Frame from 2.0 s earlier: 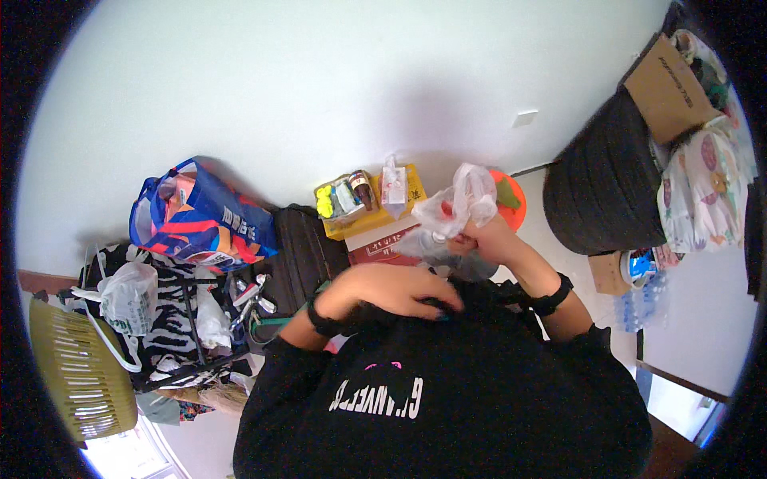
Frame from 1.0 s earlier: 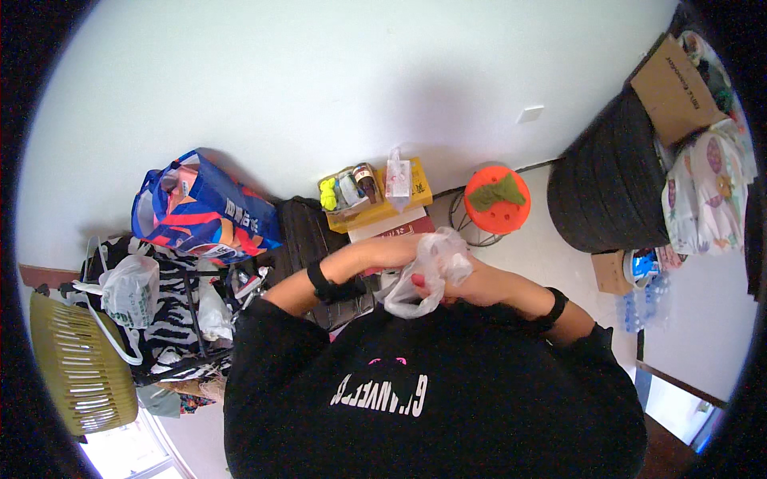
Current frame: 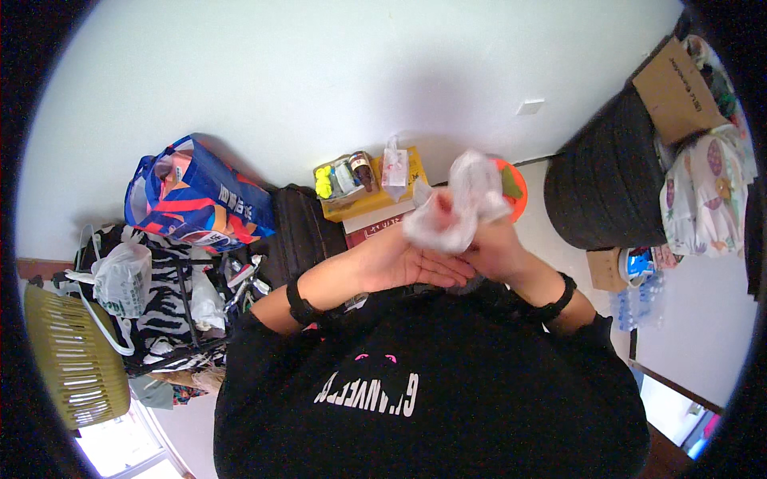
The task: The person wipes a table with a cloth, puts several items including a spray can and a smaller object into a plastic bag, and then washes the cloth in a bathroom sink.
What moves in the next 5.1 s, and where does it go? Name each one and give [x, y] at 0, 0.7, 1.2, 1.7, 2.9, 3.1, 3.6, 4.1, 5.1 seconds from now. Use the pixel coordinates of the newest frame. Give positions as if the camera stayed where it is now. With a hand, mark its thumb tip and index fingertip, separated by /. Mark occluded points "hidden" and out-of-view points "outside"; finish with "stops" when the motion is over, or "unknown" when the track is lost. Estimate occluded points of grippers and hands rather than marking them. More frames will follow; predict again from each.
translucent plastic bag with spray can inside: [453, 222] [427, 220] [421, 212] [442, 215] [402, 183] [407, 191] [388, 192] [402, 206] [434, 196]
left hand: [437, 220]/[462, 248] [425, 222]/[434, 231] [416, 210]/[423, 218] [430, 221]/[426, 237] [395, 187]/[403, 191] [394, 186]/[399, 190] [391, 187]/[411, 190] [405, 211]/[416, 219] [418, 215]/[418, 202]
right hand: [439, 216]/[429, 209] [462, 301]/[461, 292] [494, 254]/[479, 270] [476, 244]/[470, 232] [439, 221]/[422, 201] [443, 233]/[427, 216] [448, 245]/[420, 202] [436, 262]/[442, 244] [461, 224]/[458, 211]

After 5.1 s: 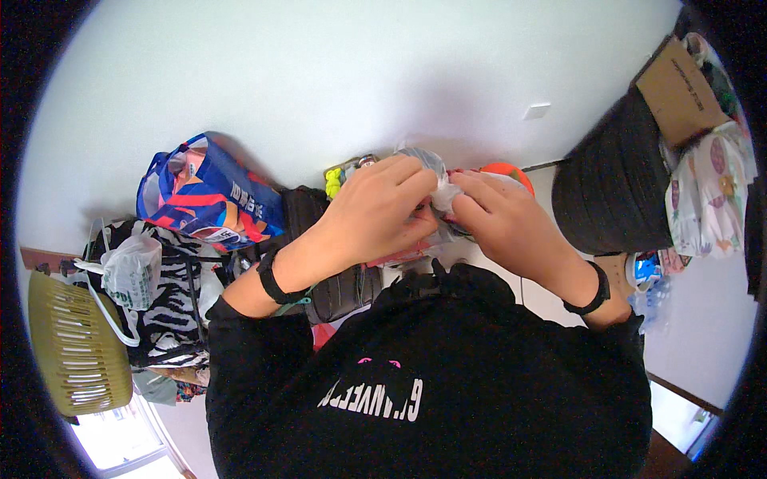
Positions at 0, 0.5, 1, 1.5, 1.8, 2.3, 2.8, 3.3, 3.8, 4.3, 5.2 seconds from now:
translucent plastic bag with spray can inside: [439, 189] [426, 201] [423, 232] [419, 232] [418, 225] [414, 224] [411, 226] [418, 216] stops
left hand: [423, 208]/[423, 194] [406, 173]/[410, 165] [414, 194]/[403, 196] [415, 224]/[407, 223] [407, 222]/[402, 223] [398, 230]/[398, 233] [390, 239]/[393, 244] [415, 230]/[415, 229] [414, 228]/[412, 228] [414, 225]/[413, 224] [415, 220]/[413, 217]
right hand: [465, 216]/[462, 204] [457, 227]/[457, 217] [445, 230]/[458, 225] [430, 240]/[426, 224] [427, 240]/[420, 223] [421, 242]/[415, 227] [416, 245]/[410, 233] [427, 225]/[424, 219] [421, 215]/[418, 213] [418, 207]/[417, 204] [425, 215]/[423, 213]

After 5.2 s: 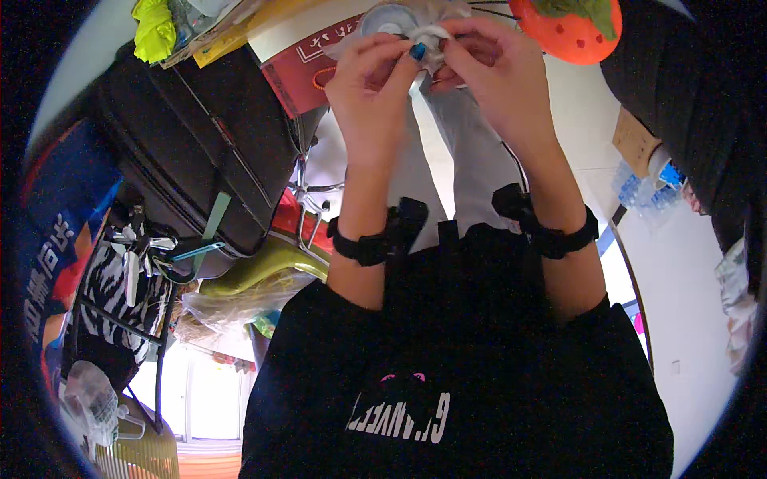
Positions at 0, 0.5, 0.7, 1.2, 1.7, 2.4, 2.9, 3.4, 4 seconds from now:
translucent plastic bag with spray can inside: [415, 34] [417, 37] [416, 37] [412, 32] [397, 25] [409, 24] [429, 16] [396, 9] [382, 18]
left hand: [416, 54]/[409, 43] [411, 46]/[403, 29] [396, 42]/[393, 28] [406, 54]/[405, 46] [397, 41]/[380, 40] [404, 54]/[392, 72] [399, 44]/[383, 65] [389, 49]/[389, 73] [370, 57]/[379, 73]
right hand: [448, 43]/[438, 30] [442, 57]/[426, 29] [443, 58]/[432, 30] [431, 72]/[430, 36] [420, 59]/[434, 37] [411, 80]/[410, 36] [431, 73]/[424, 47] [403, 67]/[393, 37] [406, 63]/[384, 35]

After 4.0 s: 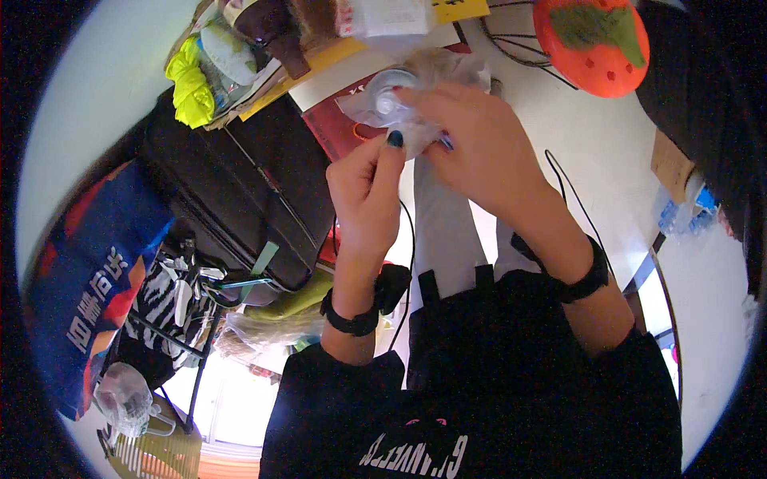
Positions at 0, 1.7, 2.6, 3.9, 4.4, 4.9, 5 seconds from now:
translucent plastic bag with spray can inside: [405, 96] [397, 108] [323, 112] stops
olive green cloth: [593, 75] [593, 75] [593, 75] [665, 230] [706, 381] hidden hidden
left hand: [397, 135]/[409, 146] [387, 125]/[349, 90] [325, 155]/[273, 150] [647, 278]/[709, 251] unknown
right hand: [434, 133]/[411, 106] [433, 134]/[421, 76] [415, 128]/[431, 72] [684, 240]/[664, 190] unknown

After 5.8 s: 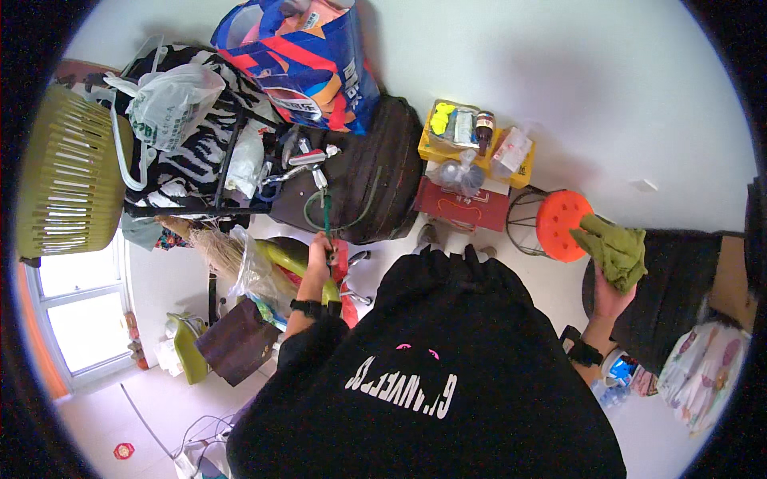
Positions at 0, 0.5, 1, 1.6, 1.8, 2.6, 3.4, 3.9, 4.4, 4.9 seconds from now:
olive green cloth: [614, 250] [480, 212] [524, 239] [554, 248] [549, 231] [592, 274] [636, 329] [507, 268] [592, 228] [624, 265]
green strap wrench: [327, 216] [467, 281] [515, 274] [528, 270] [512, 254] [517, 243] [414, 175] [527, 252] [595, 266] [702, 267]
left hand: [328, 240]/[329, 236] [462, 253]/[457, 260] [497, 280]/[488, 271] [491, 286]/[483, 289] [485, 269]/[480, 255] [423, 212]/[411, 193] [338, 172]/[324, 167] [488, 228]/[488, 205] [554, 236]/[564, 214] [557, 276]/[551, 260]
right hand: [635, 266]/[631, 241] [487, 263]/[492, 237] [533, 237]/[534, 248] [550, 243]/[554, 238] [547, 233]/[551, 240] [602, 281]/[607, 282] [654, 328]/[654, 320] [530, 253]/[514, 237] [626, 231]/[613, 200] [689, 250]/[676, 240]

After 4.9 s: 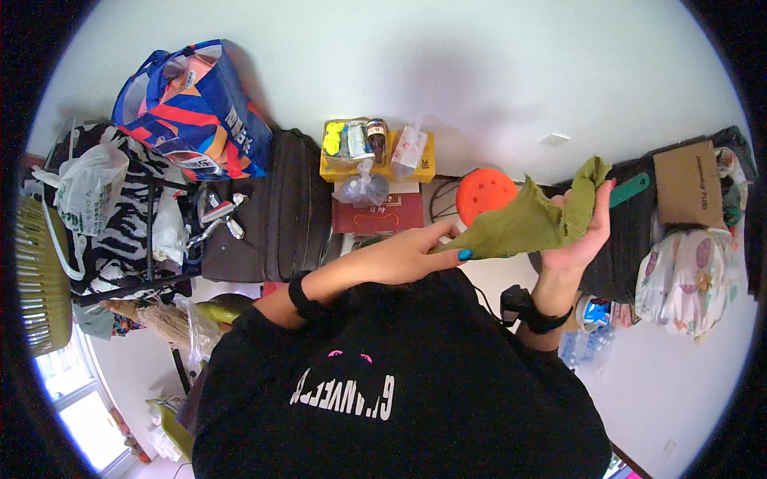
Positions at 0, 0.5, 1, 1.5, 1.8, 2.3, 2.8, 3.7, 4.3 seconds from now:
olive green cloth: [539, 220] [592, 225] [493, 236] [476, 284] [542, 216] [454, 242] [462, 225] [440, 243] [483, 244]
green strap wrench: [626, 190] [484, 236] [432, 213] [371, 170] [380, 158] [437, 179] [414, 189] [341, 231] [281, 242]
left hand: [466, 255]/[460, 241] [426, 257]/[420, 264] [428, 181]/[464, 199] [362, 141]/[379, 155] [369, 159]/[400, 167] [444, 203]/[451, 180] [424, 228]/[436, 205] [247, 168]/[263, 200] [190, 197]/[200, 225]
right hand: [607, 181]/[587, 176] [660, 210]/[641, 219] [512, 254]/[487, 226] [541, 244]/[499, 241] [584, 200]/[555, 175] [454, 231]/[431, 188] [432, 249]/[428, 223] [422, 265]/[429, 245] [471, 246]/[474, 240]

